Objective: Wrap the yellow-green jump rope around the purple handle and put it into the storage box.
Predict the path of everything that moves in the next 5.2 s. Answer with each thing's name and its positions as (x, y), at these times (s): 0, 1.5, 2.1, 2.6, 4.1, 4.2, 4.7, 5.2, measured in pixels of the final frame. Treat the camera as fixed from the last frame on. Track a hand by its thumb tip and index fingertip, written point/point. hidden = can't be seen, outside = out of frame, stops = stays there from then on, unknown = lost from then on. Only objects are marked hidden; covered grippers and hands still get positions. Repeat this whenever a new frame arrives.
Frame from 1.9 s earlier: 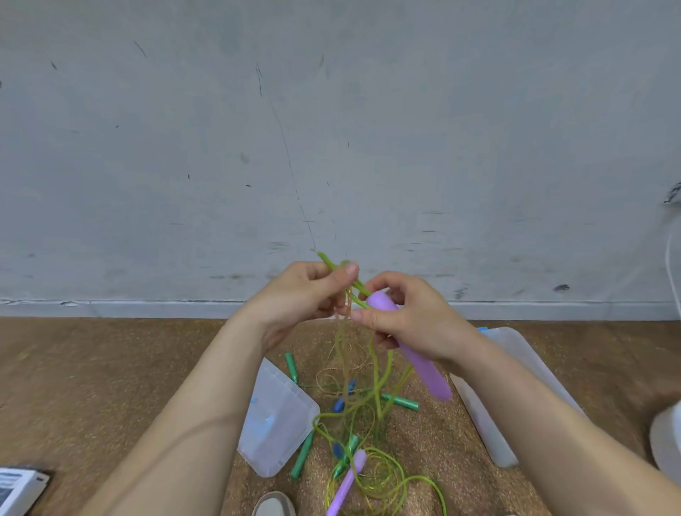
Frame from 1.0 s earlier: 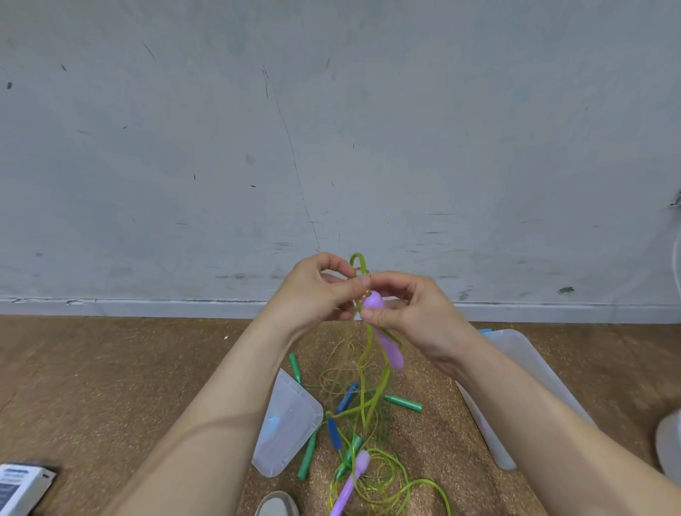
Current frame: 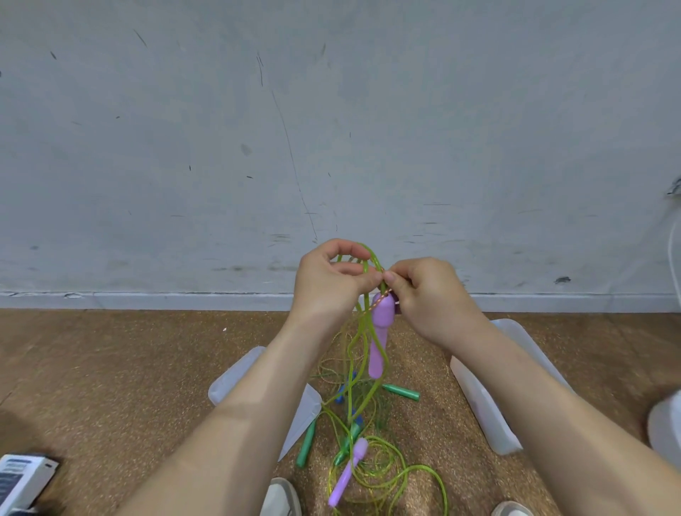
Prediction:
yellow-green jump rope with purple handles: (380, 325) (363, 349) (402, 326) (387, 322) (448, 310) (452, 311) (387, 302) (400, 311)
thin jump rope with blue handles: (349, 402) (351, 416) stops
left hand: (381, 279)/(369, 260) (274, 277)/(292, 265) (405, 280)/(406, 299) (325, 165)/(344, 176) (435, 384)/(425, 364) (437, 383)/(425, 369) (342, 187)/(358, 210) (302, 201)/(310, 202)
right hand: (385, 271)/(390, 294) (441, 240)/(435, 253) (454, 215)/(414, 252) (356, 371)/(347, 363) (458, 206)/(462, 220) (467, 207)/(466, 219) (380, 312)/(361, 328) (389, 287)/(390, 309)

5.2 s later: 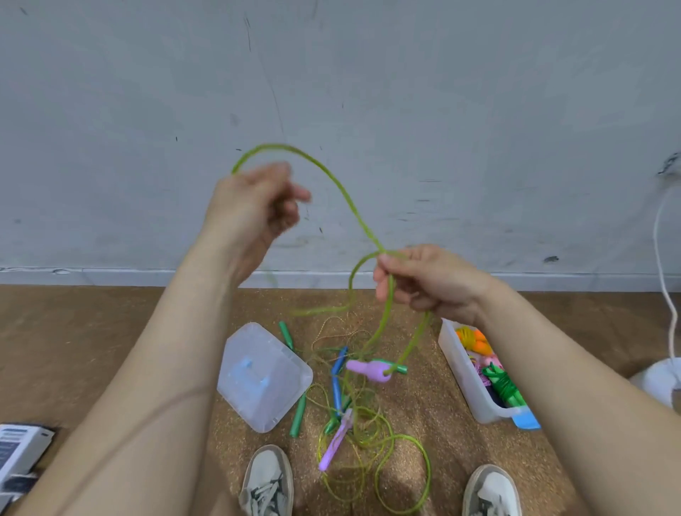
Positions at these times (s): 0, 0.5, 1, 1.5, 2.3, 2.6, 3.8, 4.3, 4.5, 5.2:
yellow-green jump rope with purple handles: (387, 282) (408, 285) (365, 284) (379, 304) (315, 290) (331, 287) (350, 293) (350, 321) (389, 344) (368, 285)
left hand: (289, 169)/(298, 171) (404, 294)/(400, 299) (236, 124)/(262, 129) (362, 277)/(362, 292) (272, 139)/(288, 148) (173, 163)/(192, 165) (321, 175)/(333, 196) (379, 279)/(386, 283) (433, 293)/(424, 302) (349, 179)/(353, 224)
right hand: (377, 259)/(378, 280) (423, 193)/(413, 205) (357, 291)/(362, 314) (426, 190)/(418, 204) (315, 284)/(312, 302) (327, 298)/(332, 309) (356, 297)/(340, 337) (413, 196)/(419, 211) (424, 203)/(403, 210) (351, 255)/(341, 285)

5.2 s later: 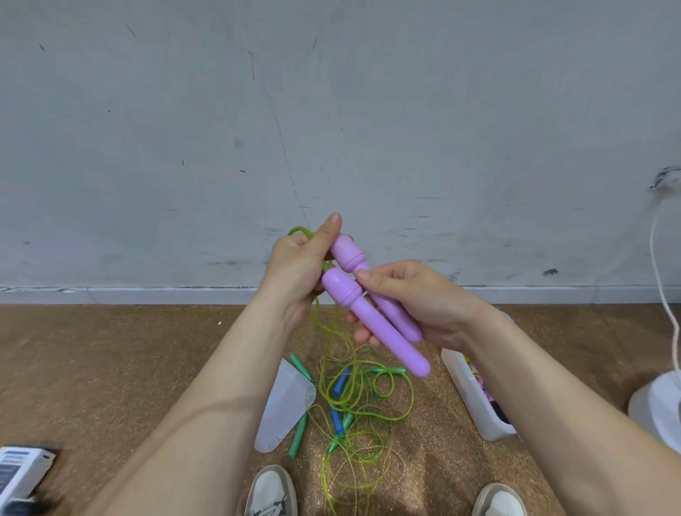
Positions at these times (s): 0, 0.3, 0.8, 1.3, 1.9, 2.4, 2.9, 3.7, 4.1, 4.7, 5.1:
yellow-green jump rope with purple handles: (368, 303) (370, 311) (366, 293) (376, 280) (377, 285) (387, 292) (388, 302) (392, 271) (385, 327) (368, 376) (385, 316)
left hand: (349, 203)/(353, 244) (351, 232)/(349, 250) (350, 228)/(353, 242) (344, 203)/(353, 226) (345, 219)/(332, 266) (364, 231)/(348, 292) (365, 226)/(329, 268) (369, 299)/(375, 274) (396, 330)/(379, 314) (385, 346)/(370, 333) (389, 313)/(395, 305)
right hand: (352, 275)/(343, 304) (357, 298)/(343, 312) (346, 295)/(362, 309) (361, 305)/(387, 305) (380, 318)/(391, 283) (384, 321)/(397, 322) (365, 338)/(378, 329) (399, 297)/(403, 295) (374, 321)/(382, 310) (394, 352)/(371, 338) (403, 336)/(412, 327)

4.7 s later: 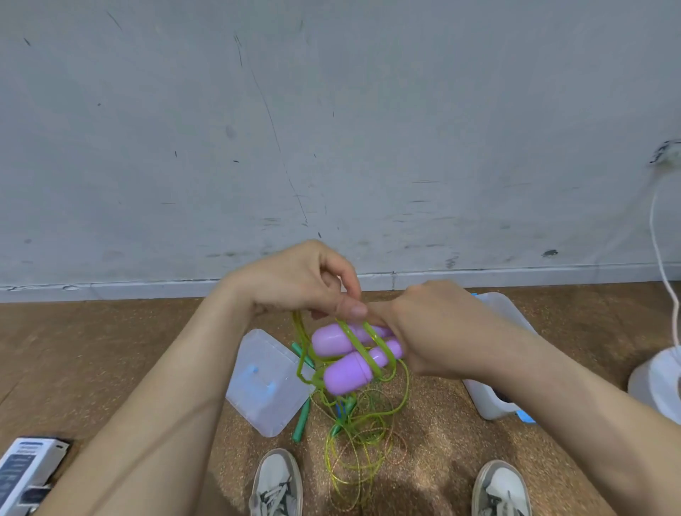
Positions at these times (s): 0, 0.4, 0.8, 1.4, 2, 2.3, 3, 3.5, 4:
yellow-green jump rope with purple handles: (359, 354) (375, 296) (383, 265) (408, 253) (349, 338) (342, 344) (402, 261) (420, 242) (399, 294)
left hand: (374, 324)/(360, 312) (378, 292)/(383, 284) (349, 267)/(363, 273) (386, 287)/(385, 278) (368, 335)/(368, 318) (360, 337)/(353, 319) (371, 267)/(367, 284) (386, 275)/(375, 278) (385, 295)/(419, 284)
right hand: (385, 331)/(362, 319) (394, 315)/(401, 306) (403, 290)/(421, 288) (432, 269)/(445, 274) (383, 325)/(378, 322) (398, 348)/(390, 330) (395, 279)/(423, 289) (407, 277)/(427, 288) (413, 292)/(418, 291)

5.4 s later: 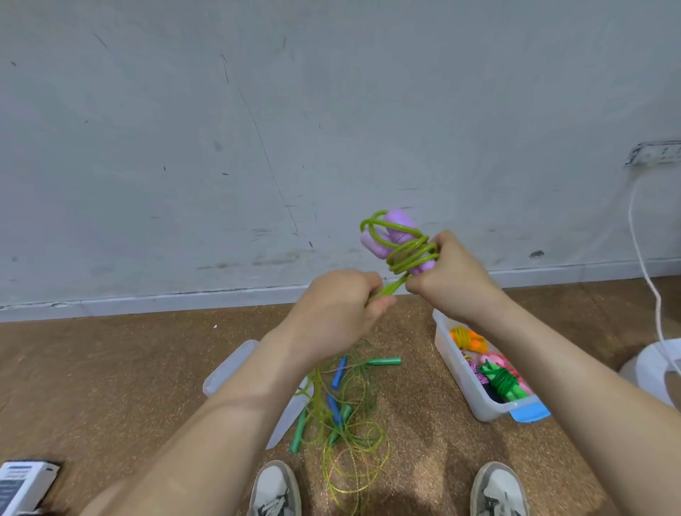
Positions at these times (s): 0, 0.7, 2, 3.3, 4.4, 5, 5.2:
yellow-green jump rope with purple handles: (401, 246) (348, 347) (383, 244) (366, 328) (420, 208) (415, 228) (419, 222)
left hand: (394, 292)/(371, 300) (371, 300)/(364, 299) (377, 273)/(374, 297) (375, 334)/(351, 304) (378, 264)/(373, 318) (382, 283)/(367, 288) (365, 286)/(349, 300)
right hand: (410, 277)/(422, 255) (377, 328)/(357, 300) (377, 302)/(403, 296) (379, 311)/(381, 304) (399, 260)/(425, 244) (413, 283)/(431, 269) (410, 281)/(429, 264)

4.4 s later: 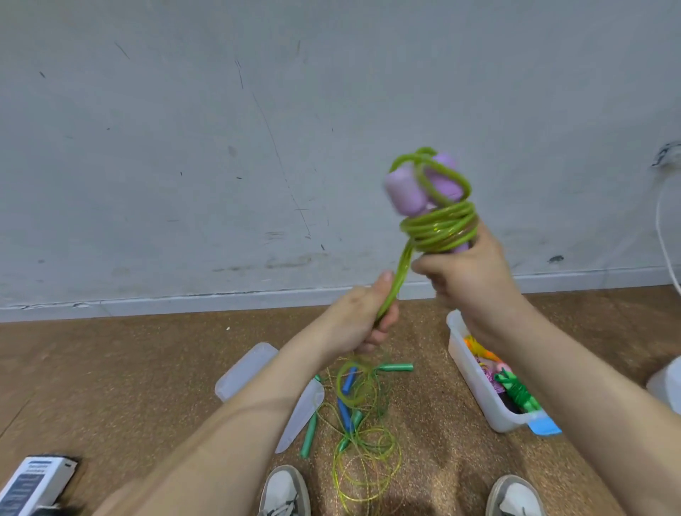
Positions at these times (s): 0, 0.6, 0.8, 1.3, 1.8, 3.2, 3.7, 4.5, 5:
yellow-green jump rope with purple handles: (434, 211) (428, 231) (433, 225) (385, 301) (355, 339) (379, 323) (354, 349) (380, 303) (398, 288)
left hand: (391, 268)/(384, 323) (394, 287)/(379, 292) (377, 290)/(360, 304) (385, 304)/(371, 285) (373, 321)/(353, 311) (373, 335)/(376, 276) (384, 329)/(363, 324) (368, 272)/(372, 269) (321, 232)/(334, 243)
right hand: (412, 264)/(439, 248) (427, 288)/(445, 273) (423, 286)/(443, 268) (400, 298)/(394, 292) (387, 336)/(368, 313) (397, 309)/(383, 297) (338, 344)/(349, 320) (382, 267)/(379, 295) (396, 246)/(366, 276)

